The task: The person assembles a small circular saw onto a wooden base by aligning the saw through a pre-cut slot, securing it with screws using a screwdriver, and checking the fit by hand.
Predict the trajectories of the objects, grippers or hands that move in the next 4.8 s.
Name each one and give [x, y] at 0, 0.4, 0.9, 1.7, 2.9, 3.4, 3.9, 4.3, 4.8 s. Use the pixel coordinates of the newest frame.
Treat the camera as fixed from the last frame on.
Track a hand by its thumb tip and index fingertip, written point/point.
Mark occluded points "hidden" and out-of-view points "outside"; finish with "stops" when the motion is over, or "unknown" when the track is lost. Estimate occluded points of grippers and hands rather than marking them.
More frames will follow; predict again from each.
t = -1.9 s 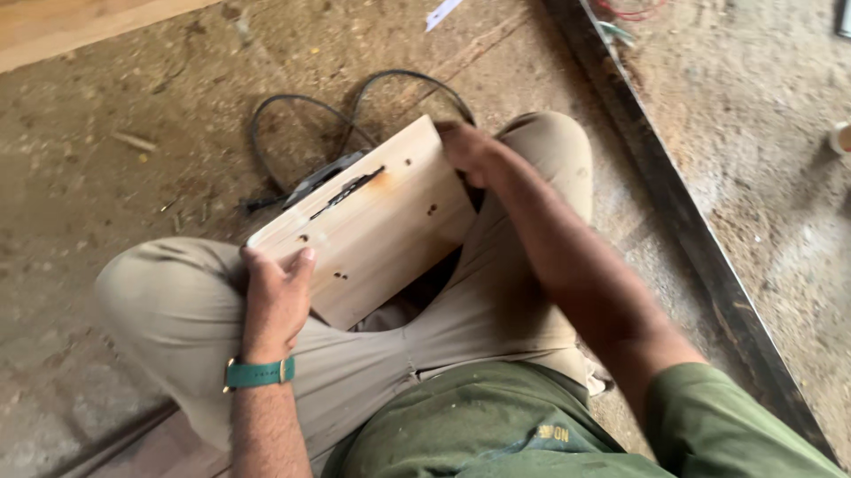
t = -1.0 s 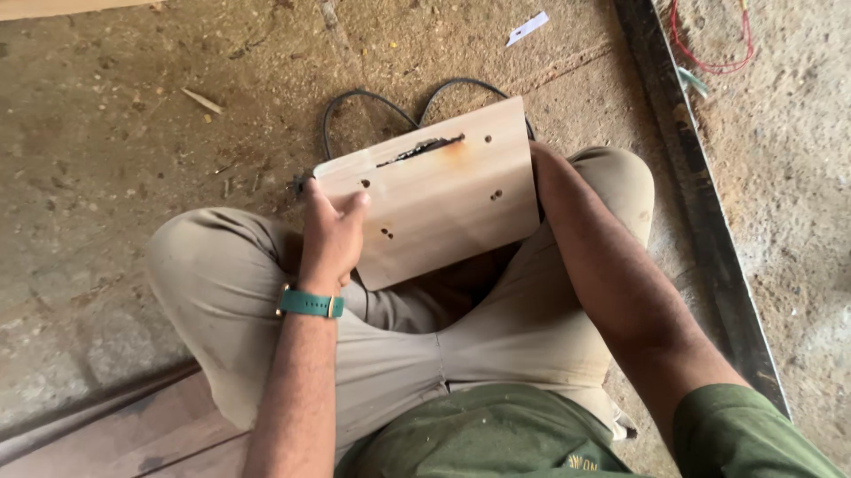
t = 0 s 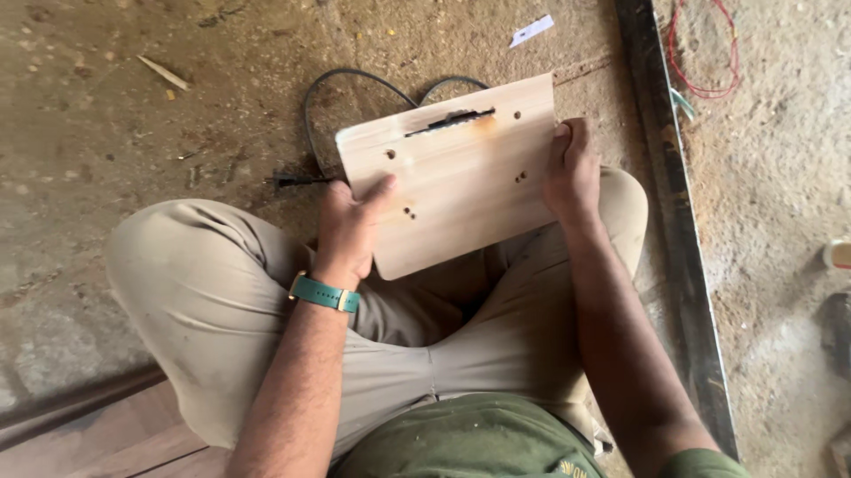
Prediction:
small green circular saw: [455, 121] [440, 103] [443, 108] [436, 111] [446, 112] [457, 111] [452, 114] [461, 114] [461, 117]
left hand: [393, 181]/[391, 179] [388, 177]/[388, 166] [377, 174]/[383, 164] [372, 171]/[376, 153] [387, 164]/[394, 163] [395, 163]/[395, 164] [395, 162]/[396, 159] [393, 163]/[398, 161] [394, 166]/[400, 166]
right hand: [563, 128]/[560, 129] [548, 110]/[549, 109] [550, 116]/[552, 119] [558, 123]/[560, 128] [414, 153]/[410, 142] [392, 154]/[397, 147] [392, 158]/[389, 151] [388, 160]/[409, 153] [385, 160]/[400, 152]

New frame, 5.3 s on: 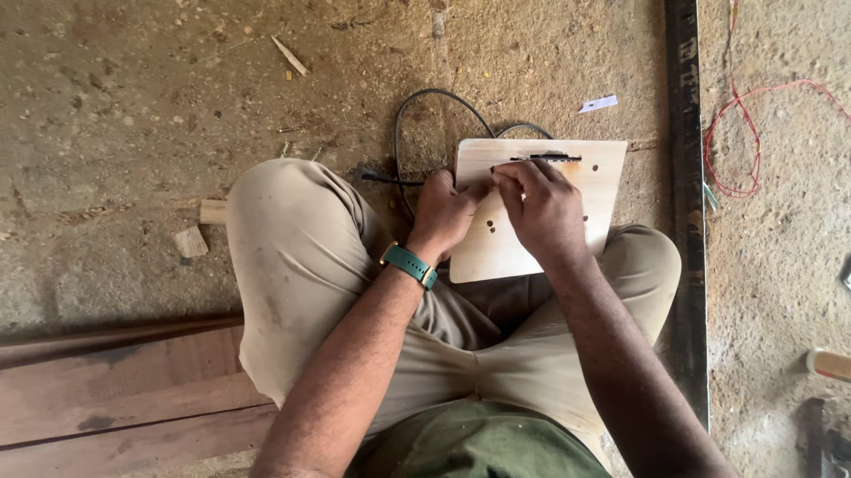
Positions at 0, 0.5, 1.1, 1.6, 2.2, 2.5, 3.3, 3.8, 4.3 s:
slotted wooden base board: [535, 208] [535, 210] [532, 213] [520, 203] [472, 189] [475, 182] [528, 209] stops
small green circular saw: [548, 158] [559, 159] [547, 161] [530, 154] [476, 144] [470, 136] [536, 159] [542, 163] [544, 163]
green and yellow screwdriver: hidden hidden hidden hidden hidden hidden [672, 332] [703, 389] [771, 298]
small metal screw: [493, 170] [495, 173] hidden hidden [425, 165] [439, 168] [478, 179] [484, 181] [487, 183]
left hand: [490, 182]/[488, 192] [492, 185]/[485, 196] [490, 186]/[482, 180] [469, 183]/[466, 172] [426, 181]/[421, 168] [425, 181]/[422, 167] [475, 192]/[464, 184] [482, 194]/[471, 181] [484, 194]/[475, 178]
right hand: [496, 179]/[503, 173] [507, 175]/[510, 166] [517, 198]/[508, 178] [631, 222]/[636, 201] [598, 330]/[614, 319] [610, 315]/[596, 305] [694, 302]/[692, 280] [683, 346]/[675, 339] [678, 266]/[702, 263]

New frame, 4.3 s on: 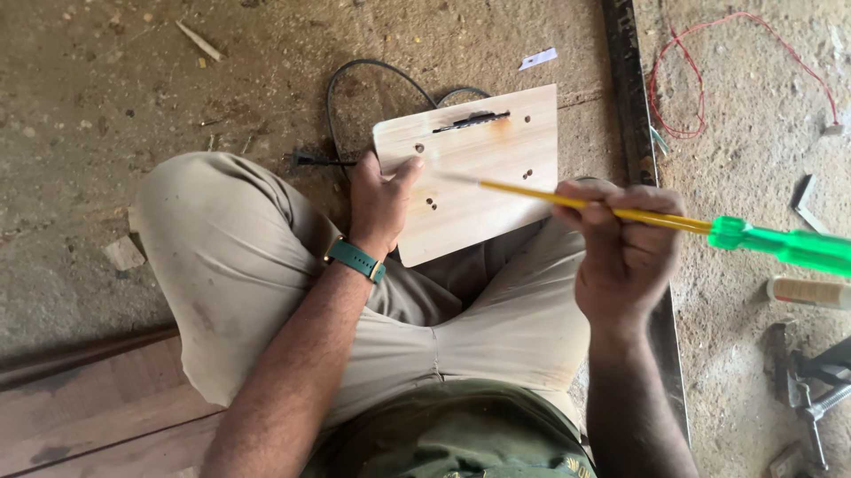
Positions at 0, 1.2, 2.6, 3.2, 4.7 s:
slotted wooden base board: [469, 174] [468, 176] [443, 175] [426, 164] [273, 330]
small green circular saw: [473, 121] [472, 122] [445, 136] [410, 117] [340, 294]
green and yellow screwdriver: [685, 223] [593, 138] [715, 231] [602, 328] [602, 305]
left hand: [418, 160]/[408, 146] [418, 161]/[411, 150] [392, 158]/[379, 144] [361, 148]/[345, 140] [187, 211]/[172, 141]
right hand: [599, 205]/[621, 198] [497, 145]/[512, 139] [672, 257]/[663, 254] [616, 260]/[629, 253] [434, 355]/[385, 339]

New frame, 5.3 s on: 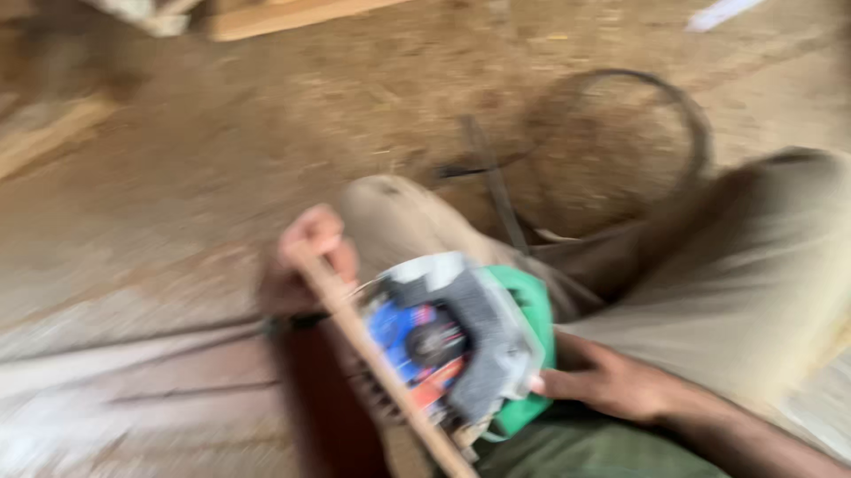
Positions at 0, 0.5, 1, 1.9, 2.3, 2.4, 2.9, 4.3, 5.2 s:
slotted wooden base board: [383, 365] [360, 333] [344, 310] [365, 373] [376, 381] [378, 372] [376, 376] [373, 333] [383, 366]
small green circular saw: [452, 348] [461, 273] [407, 281] [433, 362] [442, 375] [442, 367] [436, 370] [442, 335] [442, 360]
left hand: [330, 298]/[320, 246] [423, 206]/[410, 182] [299, 250]/[297, 234] [327, 293]/[320, 269] [339, 321]/[325, 283] [345, 317]/[327, 281] [333, 324]/[317, 283] [342, 296]/[315, 249] [341, 307]/[305, 252]
right hand: [530, 378]/[511, 340] outside outside [527, 292]/[523, 292] [476, 262]/[472, 261] [442, 263]/[441, 261] [354, 298]/[361, 300] [350, 287]/[370, 287] [345, 295]/[369, 291]

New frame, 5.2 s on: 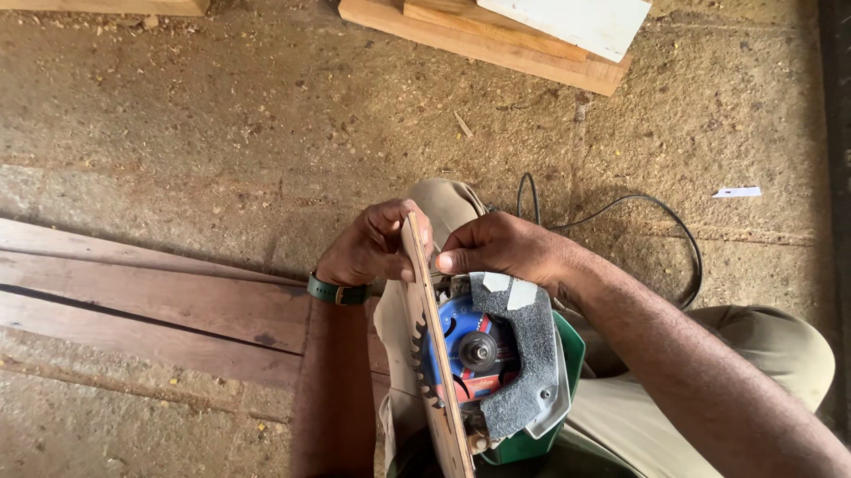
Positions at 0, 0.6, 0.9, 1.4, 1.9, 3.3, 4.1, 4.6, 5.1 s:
left hand: [413, 278]/[420, 213] [411, 280]/[416, 210] [409, 281]/[414, 209] [410, 280]/[414, 210] [407, 275]/[415, 216] [408, 279]/[412, 217] [408, 283]/[411, 247] stops
right hand: [438, 265]/[444, 274] [439, 269]/[444, 275] [435, 267]/[442, 275] [444, 269]/[441, 275] [442, 263]/[440, 270] [462, 237]/[441, 267] [460, 231]/[433, 271] stops

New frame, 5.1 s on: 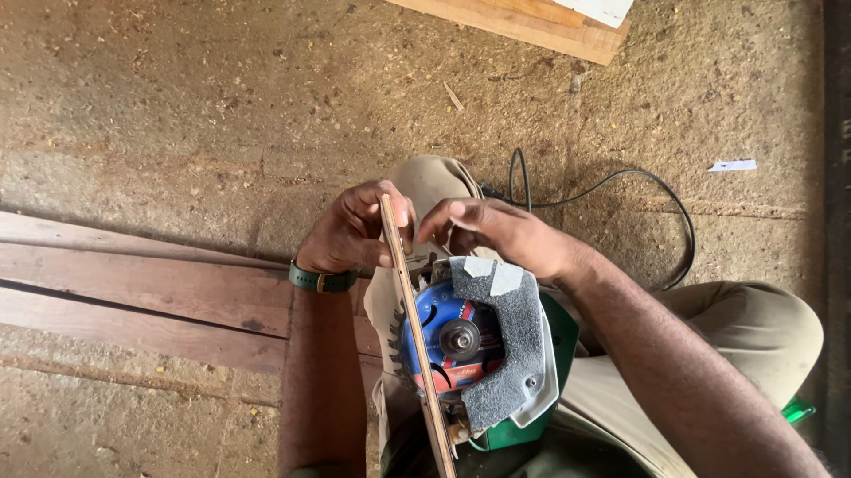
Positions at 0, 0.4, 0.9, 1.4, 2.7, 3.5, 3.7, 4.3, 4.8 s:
slotted wooden base board: [418, 336] [415, 336] [415, 336] [415, 326] [409, 336] [410, 337] [409, 336] [410, 339] [399, 332]
right hand: [448, 210]/[421, 251] [445, 206]/[421, 248] [442, 207]/[422, 253] [439, 207]/[417, 252] [440, 204]/[415, 254] [431, 206]/[407, 252] [432, 208]/[409, 256] [427, 222]/[412, 254] [411, 270]/[403, 254]

